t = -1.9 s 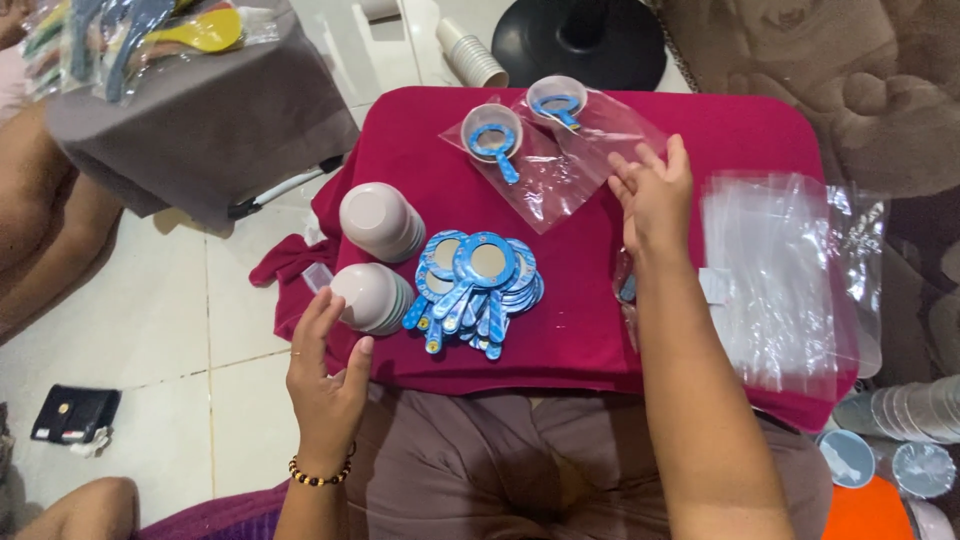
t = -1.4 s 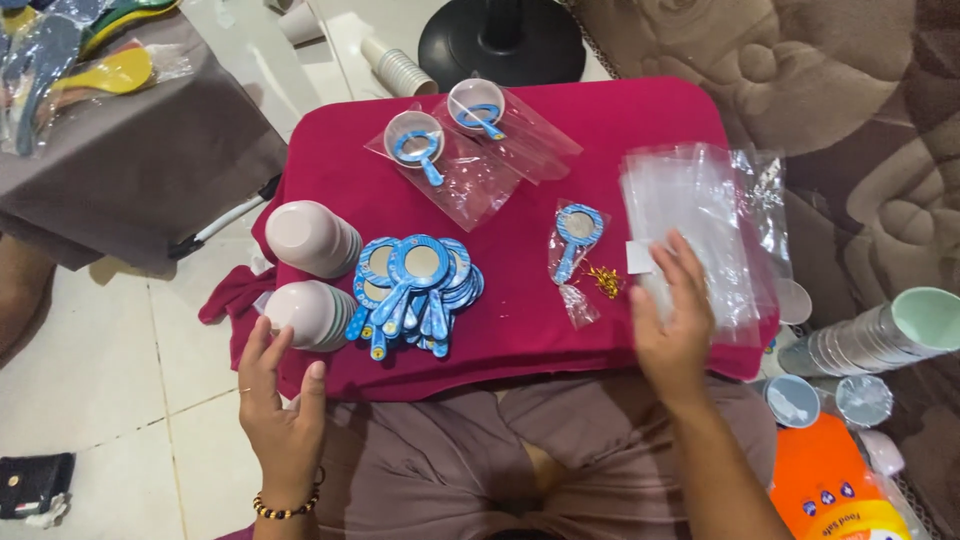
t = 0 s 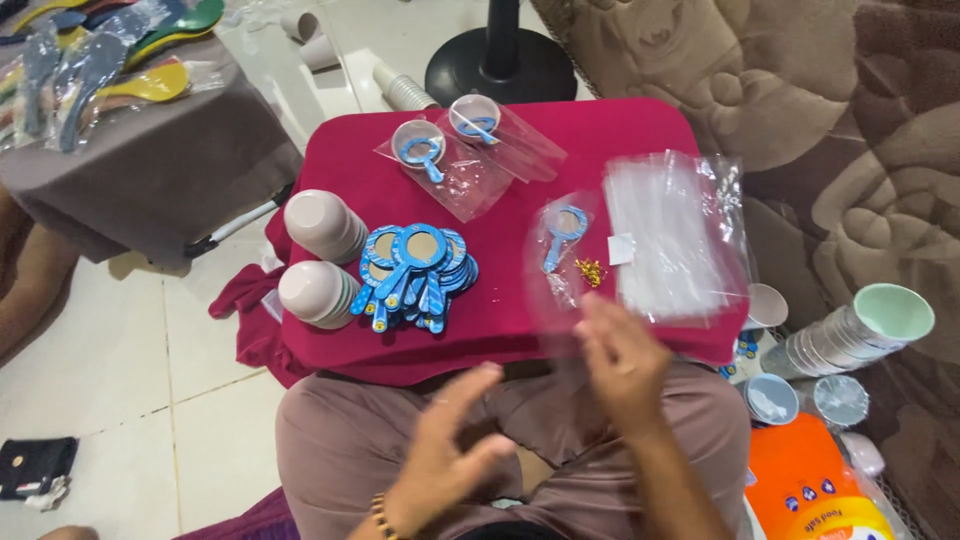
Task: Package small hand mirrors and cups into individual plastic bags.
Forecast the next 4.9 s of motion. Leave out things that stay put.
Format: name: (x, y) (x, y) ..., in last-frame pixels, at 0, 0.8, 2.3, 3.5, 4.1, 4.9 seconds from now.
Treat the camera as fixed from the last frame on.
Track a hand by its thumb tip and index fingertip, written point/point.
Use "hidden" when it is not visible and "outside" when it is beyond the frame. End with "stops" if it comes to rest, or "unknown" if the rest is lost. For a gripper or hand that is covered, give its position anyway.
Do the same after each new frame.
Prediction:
pale pink cup: (309, 289) (309, 289) (312, 299) (396, 382) (510, 416) (510, 427)
clear plastic bag: (567, 285) (485, 305) (210, 441) (372, 451) (489, 449) (509, 449)
left hand: (512, 444)/(497, 377) (451, 399)/(453, 417) (181, 448)/(173, 434) (316, 438)/(334, 437) (468, 438)/(480, 413) (479, 438)/(500, 396)
right hand: (584, 326)/(583, 305) (498, 381)/(501, 335) (348, 330)/(322, 295) (485, 385)/(470, 306) (503, 461)/(503, 377) (520, 438)/(539, 426)

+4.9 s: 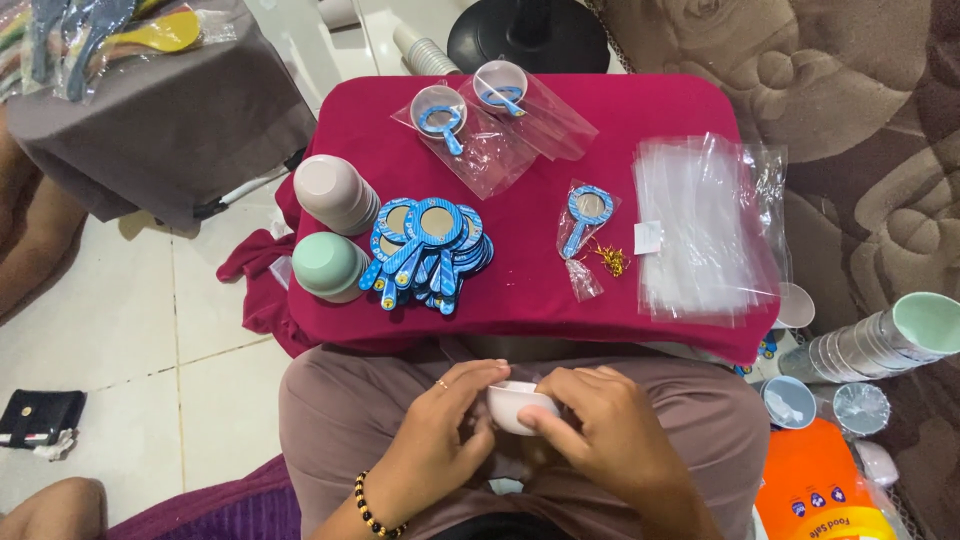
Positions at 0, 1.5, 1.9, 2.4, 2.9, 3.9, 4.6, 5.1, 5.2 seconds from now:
pale pink cup: (519, 407) (542, 400) (540, 431) (537, 449) (519, 479) (515, 473) (490, 497) (491, 504) (483, 500)
blue hand mirror: (432, 229) (432, 229) (432, 229) (432, 229) (432, 229) (432, 229) (432, 229) (456, 234) (458, 235)
clear plastic bag: (513, 428) (545, 379) (556, 426) (543, 428) (526, 460) (525, 437) (499, 433) (513, 444) (505, 436)
left hand: (483, 413)/(507, 373) (548, 433)/(550, 357) (532, 466)/(550, 378) (541, 454)/(558, 392) (537, 451)/(534, 449) (508, 407)/(551, 405) (458, 430)/(516, 404) (481, 481)/(504, 415) (469, 468)/(489, 395)
right hand: (525, 417)/(545, 406) (557, 385)/(552, 364) (560, 455)/(562, 402) (546, 424)/(566, 426) (533, 437)/(531, 444) (533, 410)/(552, 414) (474, 314)/(467, 310) (447, 273)/(433, 272) (445, 277)/(433, 275)

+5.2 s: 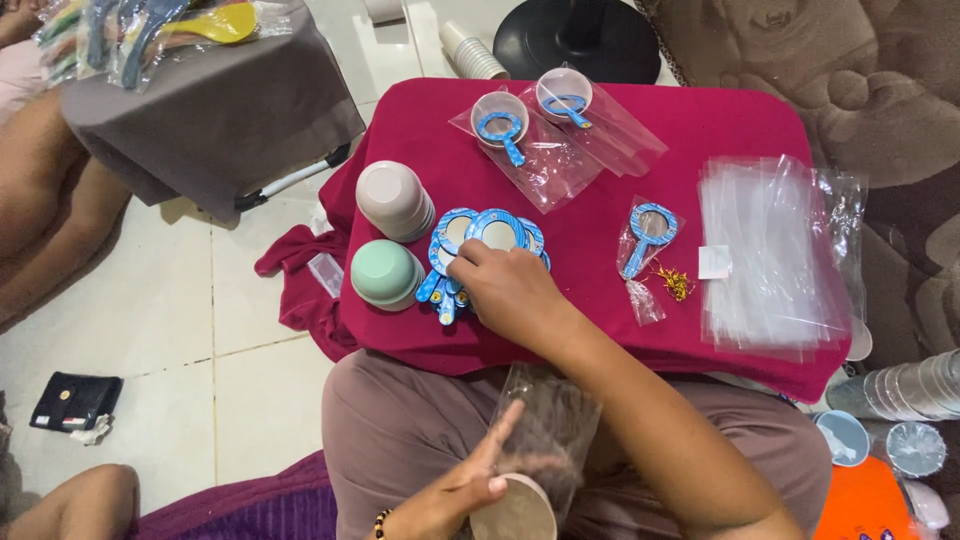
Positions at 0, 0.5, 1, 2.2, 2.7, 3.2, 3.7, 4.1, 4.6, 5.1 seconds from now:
pale pink cup: (513, 511) (510, 507) (514, 482) (547, 511) (577, 453) (585, 485) (584, 504) (585, 529) (590, 516) (563, 516)
blue hand mirror: (494, 239) (505, 245) (546, 257) (590, 492) (585, 441) (591, 470) (594, 488) (593, 513) (595, 487) (571, 493)
clear plastic bag: (537, 447) (527, 443) (526, 427) (578, 473) (591, 421) (596, 444) (600, 457) (594, 473) (605, 463) (593, 463)
left hand: (502, 479)/(519, 403) (496, 478)/(512, 398) (503, 456)/(505, 379) (558, 488)/(562, 433) (583, 449)/(582, 383) (607, 446)/(618, 394) (597, 471)/(611, 429) (604, 467)/(615, 446) (609, 513)/(613, 465) (592, 477)/(589, 481)
right hand: (478, 280)/(466, 277) (468, 283)/(449, 278) (543, 262)/(541, 255) (633, 437)/(584, 421) (616, 378)/(608, 367) (622, 384)/(616, 376) (635, 398)/(631, 395) (606, 393)/(609, 395) (630, 385)/(640, 389) (619, 413)/(629, 365)

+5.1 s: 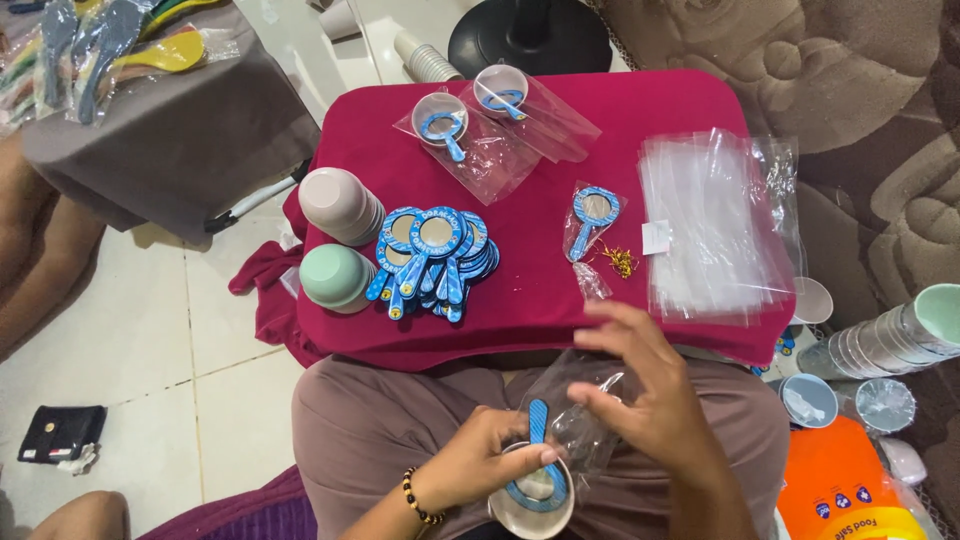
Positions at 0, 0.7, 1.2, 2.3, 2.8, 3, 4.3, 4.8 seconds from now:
pale pink cup: (531, 494) (541, 370) (546, 365) (527, 417) (519, 415) (515, 425) (525, 425) (533, 419)
blue hand mirror: (535, 469) (555, 358) (561, 355) (527, 426) (513, 405) (512, 408) (520, 417) (517, 416)
clear plastic bag: (558, 440) (586, 364) (586, 361) (533, 410) (523, 363) (526, 367) (531, 394) (527, 392)
left hand: (556, 452)/(556, 458) (480, 393)/(498, 364) (509, 392)/(510, 383) (514, 460)/(517, 336) (508, 384)/(532, 368) (514, 381)/(526, 378) (506, 382)/(512, 353) (522, 434)/(523, 344)
right hand: (571, 387)/(577, 340) (675, 326)/(670, 325) (689, 328)/(682, 325) (560, 417)/(563, 415) (545, 384)/(543, 352) (533, 384)/(531, 375) (539, 379)/(541, 380) (563, 377)/(558, 383)

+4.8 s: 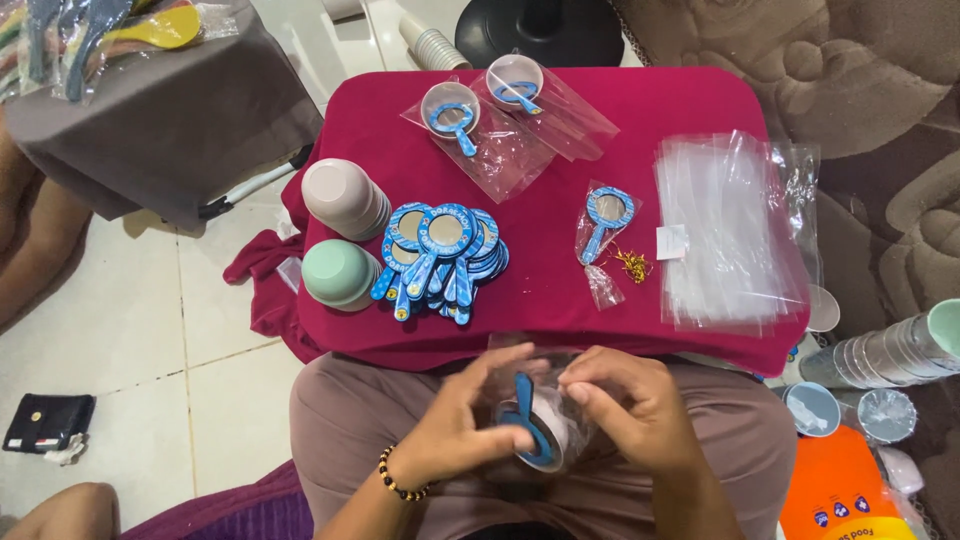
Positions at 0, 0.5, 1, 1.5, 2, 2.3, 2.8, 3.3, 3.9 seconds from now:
pale pink cup: (543, 429) (528, 439) (514, 418) (519, 362) (548, 351) (518, 340) (513, 239) (390, 141) (366, 140)
blue hand mirror: (526, 426) (530, 417) (524, 405) (532, 355) (560, 346) (530, 335) (530, 235) (403, 139) (377, 142)
clear plastic bag: (537, 401) (559, 379) (556, 398) (552, 358) (581, 357) (556, 350) (564, 253) (429, 159) (399, 159)
left hand: (531, 444)/(532, 349) (504, 430)/(529, 375) (480, 403)/(493, 356) (464, 358)/(467, 338) (504, 387)/(496, 319) (442, 344)/(435, 301) (437, 364)/(438, 331) (483, 416)/(465, 401) (464, 424)/(449, 406)
right hand: (574, 386)/(568, 392) (637, 343)/(633, 348) (607, 363)/(604, 353) (637, 339)/(639, 336) (669, 335)/(668, 332) (638, 351)/(634, 345) (637, 235)/(626, 229) (468, 150)/(486, 112) (698, 300)/(702, 277)

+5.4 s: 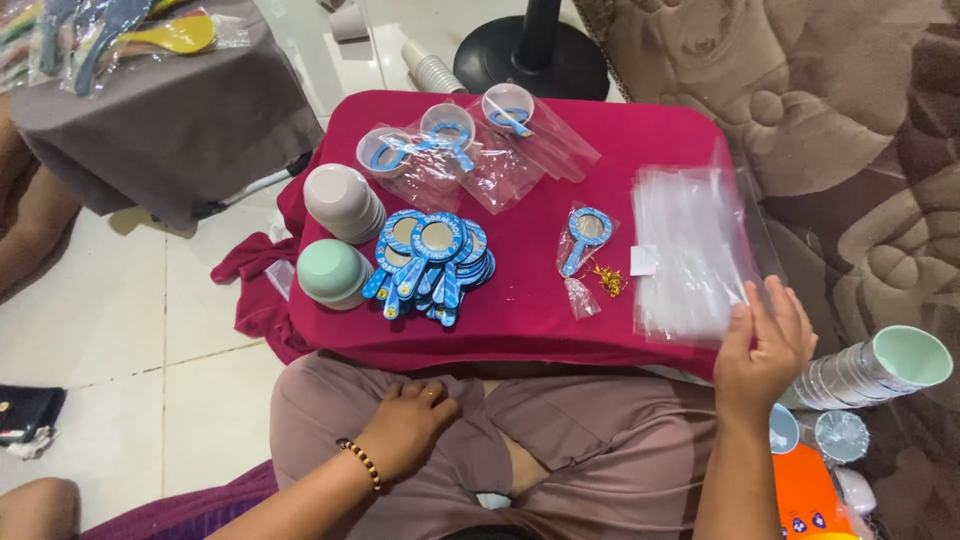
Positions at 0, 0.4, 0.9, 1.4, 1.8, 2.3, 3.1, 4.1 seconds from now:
clear plastic bag: (713, 247) (681, 237) (502, 333) (493, 360) (498, 368) (320, 415) (367, 453) (511, 407)
mint green cup: (330, 270) (330, 270) (330, 270) (330, 270) (330, 270) (330, 270) (338, 277) (591, 363)
left hand: (435, 426)/(452, 411) (432, 432)/(438, 423) (425, 395)/(472, 394) (368, 329)/(417, 330) (403, 366)/(410, 335) (214, 415)/(223, 399) (282, 434)/(296, 431) (471, 380)/(481, 381)
right hand: (742, 307)/(748, 287) (694, 319)/(693, 295) (555, 394)/(537, 374) (560, 408)/(534, 399) (576, 408)/(554, 393) (466, 340)/(457, 315) (349, 315)/(326, 256) (633, 397)/(620, 318)

